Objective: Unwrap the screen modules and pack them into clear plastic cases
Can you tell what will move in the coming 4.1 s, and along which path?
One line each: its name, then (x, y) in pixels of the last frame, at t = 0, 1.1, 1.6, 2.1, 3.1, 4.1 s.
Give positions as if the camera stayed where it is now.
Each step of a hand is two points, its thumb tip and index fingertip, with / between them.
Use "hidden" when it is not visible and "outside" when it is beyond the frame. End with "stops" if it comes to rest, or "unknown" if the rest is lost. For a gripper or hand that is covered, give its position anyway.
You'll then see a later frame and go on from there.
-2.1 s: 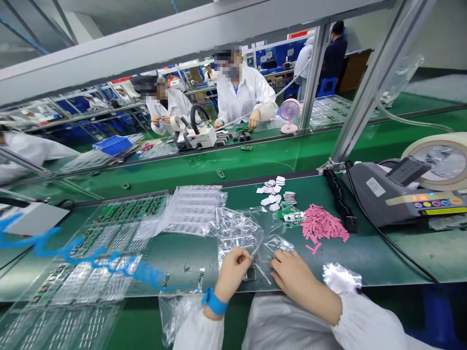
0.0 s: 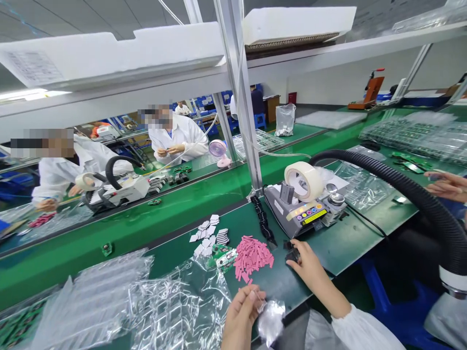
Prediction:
clear plastic case: (259, 304) hidden hidden (365, 327) outside outside
dark glass screen module: (293, 256) (413, 290) (408, 300) (401, 313) (282, 330) (261, 327)
left hand: (254, 290)/(258, 288) (375, 264)/(393, 281) unknown
right hand: (291, 257)/(289, 243) (418, 291)/(412, 289) unknown

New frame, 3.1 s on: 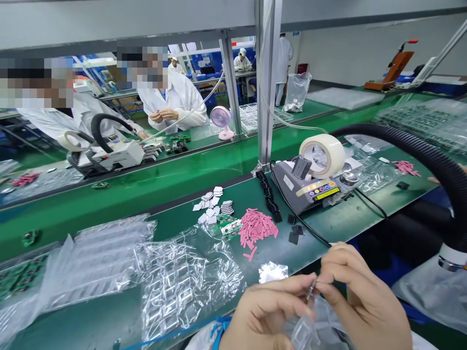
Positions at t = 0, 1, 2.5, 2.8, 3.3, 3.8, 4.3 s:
clear plastic case: (304, 332) (278, 328) (288, 342) (281, 334) (231, 277) (267, 297) (256, 320)
dark glass screen module: (312, 289) (285, 285) (296, 293) (291, 282) (248, 257) (277, 274) (282, 292)
left hand: outside/(313, 319) (269, 328)/(284, 308) outside/(298, 322) (274, 333)/(291, 312) (221, 263)/(238, 266) (255, 283)/(273, 279) (244, 301)/(277, 304)
right hand: (318, 280)/(322, 294) (297, 279)/(284, 268) (309, 281)/(303, 292) (302, 281)/(298, 292) (273, 268)/(275, 279) (273, 279)/(265, 266) (302, 326)/(286, 277)

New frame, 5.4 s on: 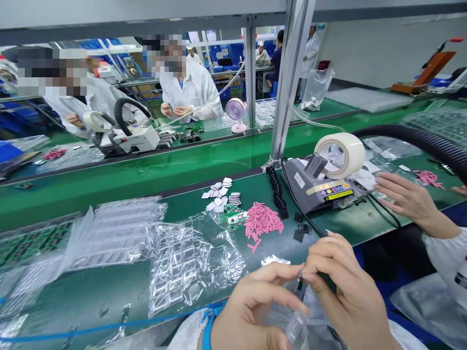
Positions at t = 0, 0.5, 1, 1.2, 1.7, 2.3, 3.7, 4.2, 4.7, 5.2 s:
clear plastic case: (297, 329) (249, 275) (267, 276) (270, 278) (268, 271) (270, 273) (259, 267) (254, 276) (218, 271) (213, 263)
dark glass screen module: (301, 285) (263, 253) (286, 266) (288, 267) (282, 273) (273, 272) (259, 267) (254, 276) (218, 272) (213, 264)
left hand: outside/(313, 315) (235, 259)/(257, 260) (259, 257)/(280, 263) (259, 261)/(280, 268) (268, 282)/(264, 255) (273, 284)/(266, 270) (250, 255)/(266, 251) (248, 265)/(262, 269) (210, 264)/(226, 260) (204, 258)/(218, 254)
right hand: (307, 269)/(307, 281) (287, 286)/(294, 302) (296, 282)/(288, 255) (293, 275)/(289, 258) (290, 285)/(294, 271) (274, 278)/(285, 275) (273, 253)/(273, 264) (256, 259)/(259, 262) (236, 203)/(238, 198) (233, 201)/(234, 199)

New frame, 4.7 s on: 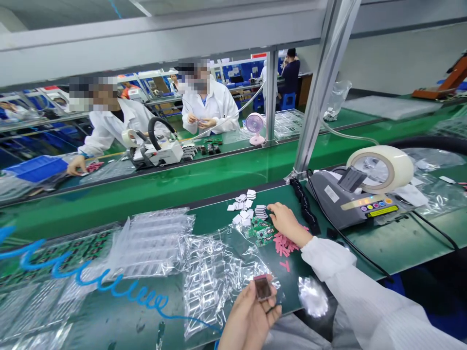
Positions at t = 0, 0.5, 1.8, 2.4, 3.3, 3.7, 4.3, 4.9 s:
clear plastic case: (263, 288) (259, 279) (310, 273) (322, 286) (335, 315) (338, 318) (344, 324) (326, 293)
dark glass screen module: (263, 289) (259, 280) (310, 273) (322, 287) (336, 316) hidden hidden hidden
white backlight plate: hidden hidden (322, 262) (340, 279) (350, 306) (350, 339) (352, 326) (332, 290)
pink rubber strip: (260, 278) (256, 270) (305, 262) (318, 273) hidden hidden hidden hidden
left hand: (254, 279)/(268, 276) (249, 274)/(262, 270) (302, 265)/(314, 264) (312, 273)/(333, 276) (320, 287)/(355, 320) (340, 303)/(362, 331) (341, 303)/(358, 325) (326, 277)/(341, 284)
right hand: (265, 214)/(266, 209) (263, 212)/(262, 210) (357, 273)/(350, 278) (348, 271)/(322, 267) (368, 319)/(349, 309) (366, 348)/outside (362, 340)/(354, 338) (336, 305)/(335, 305)

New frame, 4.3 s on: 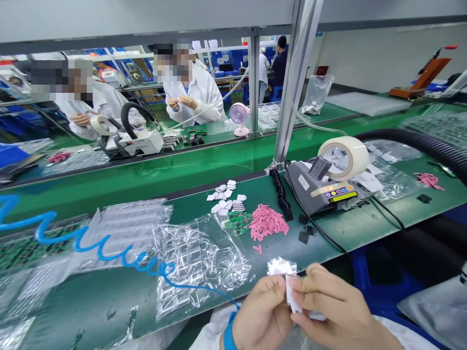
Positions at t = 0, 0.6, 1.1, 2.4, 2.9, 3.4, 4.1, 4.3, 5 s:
clear plastic case: (287, 294) (279, 269) (283, 275) hidden hidden (297, 296) (294, 282) (293, 283) (290, 276)
white backlight plate: (293, 294) (285, 266) (286, 273) (293, 278) (301, 289) (304, 296) (300, 280) (300, 282) (294, 275)
left hand: (287, 276)/(300, 293) (282, 256)/(294, 262) (285, 262)/(291, 271) (288, 267)/(302, 274) (292, 275)/(316, 276) (293, 282)/(314, 282) (294, 271)/(308, 280) (290, 267)/(305, 275) (289, 266)/(298, 271)
right hand: (298, 304)/(292, 303) (286, 278)/(285, 279) (291, 287)/(283, 285) (298, 289)/(301, 302) (303, 321)/(295, 282) (309, 319)/(304, 306) (302, 292)/(301, 291) (302, 293)/(302, 293) (294, 287)/(294, 288)

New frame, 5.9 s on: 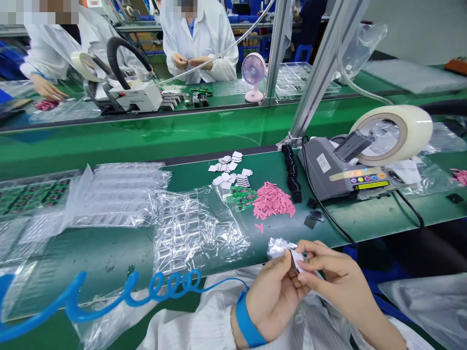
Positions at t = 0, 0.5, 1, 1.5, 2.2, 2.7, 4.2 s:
clear plastic case: (295, 262) (296, 265) (296, 269) (325, 290) (339, 260) (354, 247) (380, 253)
dark glass screen module: hidden hidden hidden hidden hidden (354, 248) (380, 254)
white backlight plate: (298, 261) (300, 264) (298, 268) (326, 291) (342, 261) (355, 261) (385, 274)
pink rubber strip: hidden hidden hidden hidden hidden (354, 235) (378, 237)
left hand: (294, 249)/(304, 254) (297, 252)/(303, 261) (299, 257)/(308, 264) (312, 260)/(346, 278) (345, 245)/(336, 240) (360, 248)/(354, 244) (371, 251)/(384, 249)
right hand: (298, 273)/(297, 275) (299, 277)/(300, 284) (302, 283)/(295, 282) (343, 296)/(312, 258) (347, 262)/(332, 250) (381, 209)/(364, 208) (430, 175)/(432, 172)

